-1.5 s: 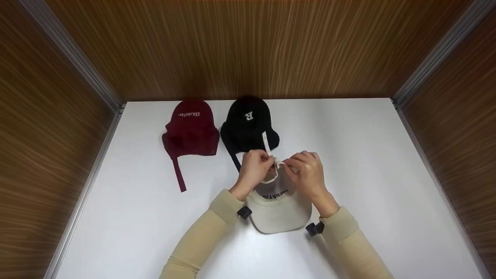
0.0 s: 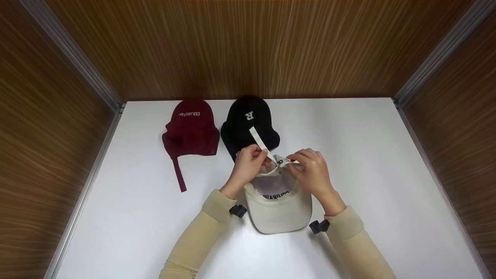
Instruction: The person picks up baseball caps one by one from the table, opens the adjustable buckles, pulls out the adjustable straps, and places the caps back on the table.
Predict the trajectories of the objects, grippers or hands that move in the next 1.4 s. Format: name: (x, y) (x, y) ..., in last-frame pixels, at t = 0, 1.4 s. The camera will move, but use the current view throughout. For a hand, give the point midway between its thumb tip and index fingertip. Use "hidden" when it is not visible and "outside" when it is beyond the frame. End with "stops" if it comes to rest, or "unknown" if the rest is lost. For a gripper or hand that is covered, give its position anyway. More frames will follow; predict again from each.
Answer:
left hand: (271, 152) (274, 170)

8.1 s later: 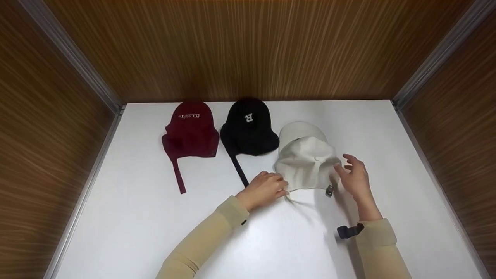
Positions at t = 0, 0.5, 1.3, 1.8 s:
white baseball cap: (306, 156) (304, 156) (305, 139) (303, 131)
left hand: (290, 189) (291, 200) (294, 182) (296, 171)
right hand: (343, 158) (322, 159) (325, 137) (324, 129)

